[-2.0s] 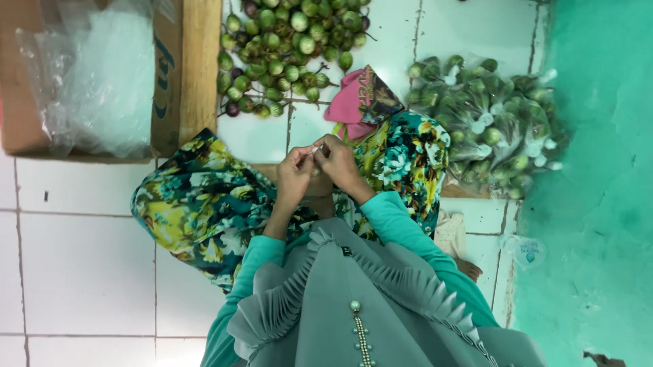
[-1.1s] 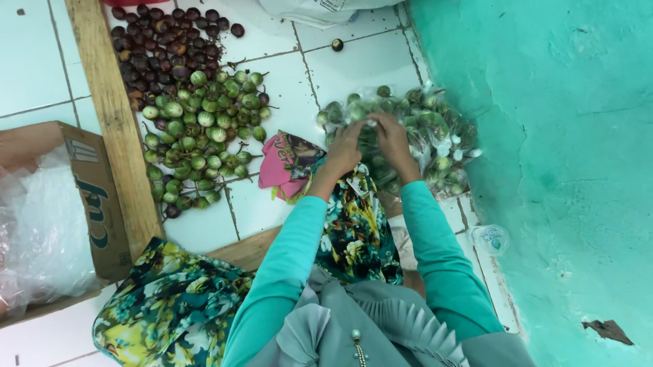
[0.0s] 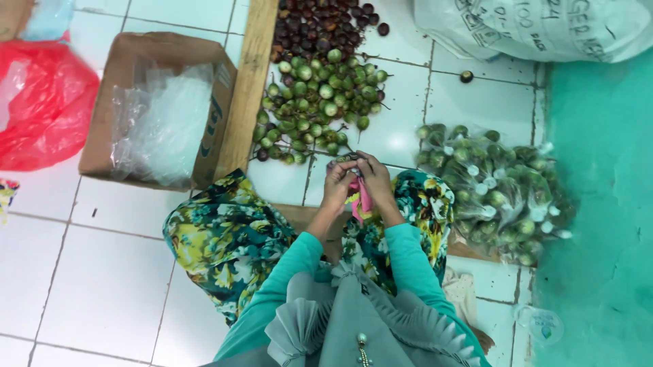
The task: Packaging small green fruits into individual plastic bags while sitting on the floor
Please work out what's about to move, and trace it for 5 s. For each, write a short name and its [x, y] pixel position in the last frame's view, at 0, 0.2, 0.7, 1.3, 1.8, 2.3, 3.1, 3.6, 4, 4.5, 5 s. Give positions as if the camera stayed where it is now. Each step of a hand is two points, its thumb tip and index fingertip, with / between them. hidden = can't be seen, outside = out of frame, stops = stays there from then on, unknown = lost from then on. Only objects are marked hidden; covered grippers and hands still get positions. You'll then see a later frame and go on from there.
pink patterned cloth: [357, 194] [356, 198] [352, 188] [344, 167] [344, 167] [344, 167] [349, 181] [329, 210] [275, 212] [291, 203] [286, 200]
small clear plastic bag: hidden hidden hidden hidden [205, 145] [167, 147] [249, 184] [248, 175] [251, 182] stops
left hand: [354, 173]/[356, 162] [354, 177]/[354, 167] [317, 182]/[321, 175] [176, 142]/[169, 135] [194, 144]/[192, 140] [148, 135]/[156, 130] [262, 163]/[259, 150] [281, 158]/[279, 149] [301, 185]/[308, 186] [331, 223]/[316, 177] [329, 209]/[324, 187]
right hand: [360, 157]/[355, 150] [356, 161]/[357, 169] [356, 168]/[358, 157] [185, 135]/[180, 131] [210, 135]/[206, 134] [168, 154]/[174, 156] [353, 183]/[342, 180] [359, 209]/[355, 186] [301, 199]/[290, 186] [338, 207]/[332, 173] [334, 206]/[330, 179]

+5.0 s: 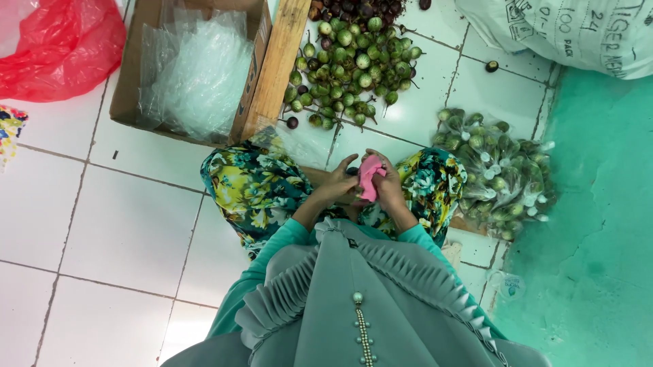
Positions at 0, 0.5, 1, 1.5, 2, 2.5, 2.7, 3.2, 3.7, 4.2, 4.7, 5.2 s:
pink patterned cloth: [370, 176] [368, 153] [372, 154] [372, 154] [372, 154] [372, 154] [372, 154] [372, 154] [372, 154] [372, 154] [373, 152] [362, 142]
small clear plastic bag: [289, 142] [289, 142] [289, 142] [289, 142] [295, 143] [320, 121] [335, 124] [339, 170] [326, 167] [312, 166] [349, 166] [349, 166]
small round green fruit: [353, 172] [334, 174] [353, 171] [371, 178] [363, 181] [372, 141] [357, 140] [342, 159] hidden hidden hidden hidden
left hand: [364, 180]/[357, 157] [342, 179]/[325, 152] [363, 188]/[352, 155] [325, 146]/[321, 132] [276, 134]/[275, 134] [327, 130]/[324, 132] [342, 133]/[333, 140] [342, 164]/[335, 169] [318, 173]/[312, 178] [313, 126]/[317, 117] [318, 129]/[317, 119] [363, 147]/[361, 137]
right hand: [367, 177]/[368, 151] [383, 152]/[387, 142] [359, 171]/[360, 165] [376, 168]/[374, 170] [369, 170]/[367, 173] [388, 136]/[383, 137] [372, 128]/[369, 130] [350, 161]/[349, 151] [341, 170]/[340, 167] [307, 203]/[303, 200] [377, 161]/[371, 148] [362, 154]/[362, 138]

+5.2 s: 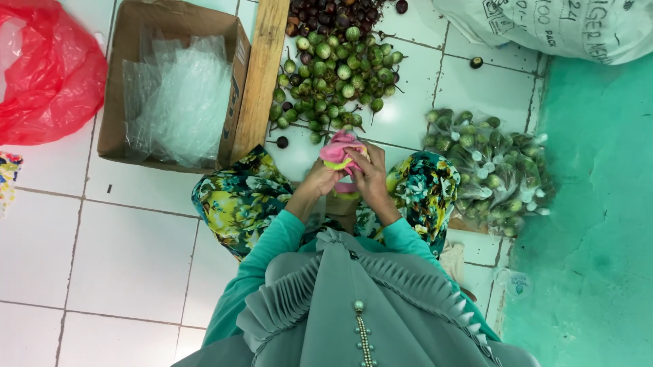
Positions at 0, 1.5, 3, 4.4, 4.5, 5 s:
pink patterned cloth: [343, 155] [352, 168] [358, 157] [355, 149] stops
small clear plastic bag: [316, 209] [316, 209] [294, 204] [310, 190] stops
small round green fruit: hidden [343, 183] [322, 191] hidden hidden hidden
left hand: [351, 156]/[348, 145] [351, 167]/[357, 169] [304, 202]/[285, 182] [274, 115]/[272, 106] [276, 112]/[271, 103] [276, 104]/[272, 101]
right hand: [348, 164]/[346, 149] [353, 175]/[357, 170] [338, 186]/[336, 185] [349, 154]/[342, 150] [357, 159]/[354, 144] [365, 161]/[357, 146]

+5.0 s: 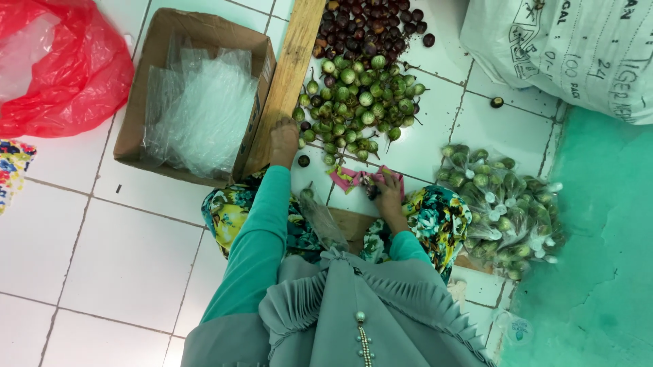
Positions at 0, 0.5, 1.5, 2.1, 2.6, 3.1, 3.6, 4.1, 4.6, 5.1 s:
pink patterned cloth: [367, 182] [394, 183] [389, 202] [384, 218] [390, 209] [379, 201] stops
small clear plastic bag: [322, 219] [322, 219] [322, 219] [322, 219] [322, 219] [333, 241] [324, 227] [327, 211] [319, 190] [333, 206]
small round green fruit: hidden [349, 158] [377, 213] [373, 229] [353, 226] [346, 231] [333, 251] hidden hidden hidden
left hand: [294, 127]/[291, 125] [349, 167]/[346, 153] [382, 222]/[375, 213] [387, 239]/[382, 228] [358, 236]/[359, 222] [339, 227]/[334, 213] [334, 257]/[326, 260] [324, 213]/[308, 223] [315, 203]/[307, 191] [339, 223]/[338, 205]
right hand: [378, 192]/[372, 177] [395, 200]/[401, 190] [382, 208]/[394, 202] [383, 216]/[387, 220] [392, 202]/[397, 217] [359, 231]/[357, 224] [341, 251]/[335, 246] [333, 229]/[338, 225] [326, 204]/[327, 205] [326, 224]/[323, 222]

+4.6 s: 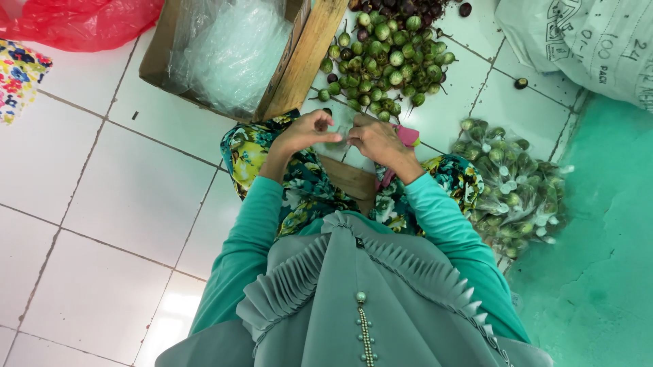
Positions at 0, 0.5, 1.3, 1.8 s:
small clear plastic bag: [341, 131] [354, 146] [367, 184] [360, 175]
left hand: [339, 138]/[330, 129] [360, 160]/[360, 144] [366, 214]/[364, 217] [361, 199]/[369, 209]
right hand: [349, 141]/[350, 142] [357, 144]/[354, 143] [372, 170]/[361, 145] [384, 187]/[371, 154]

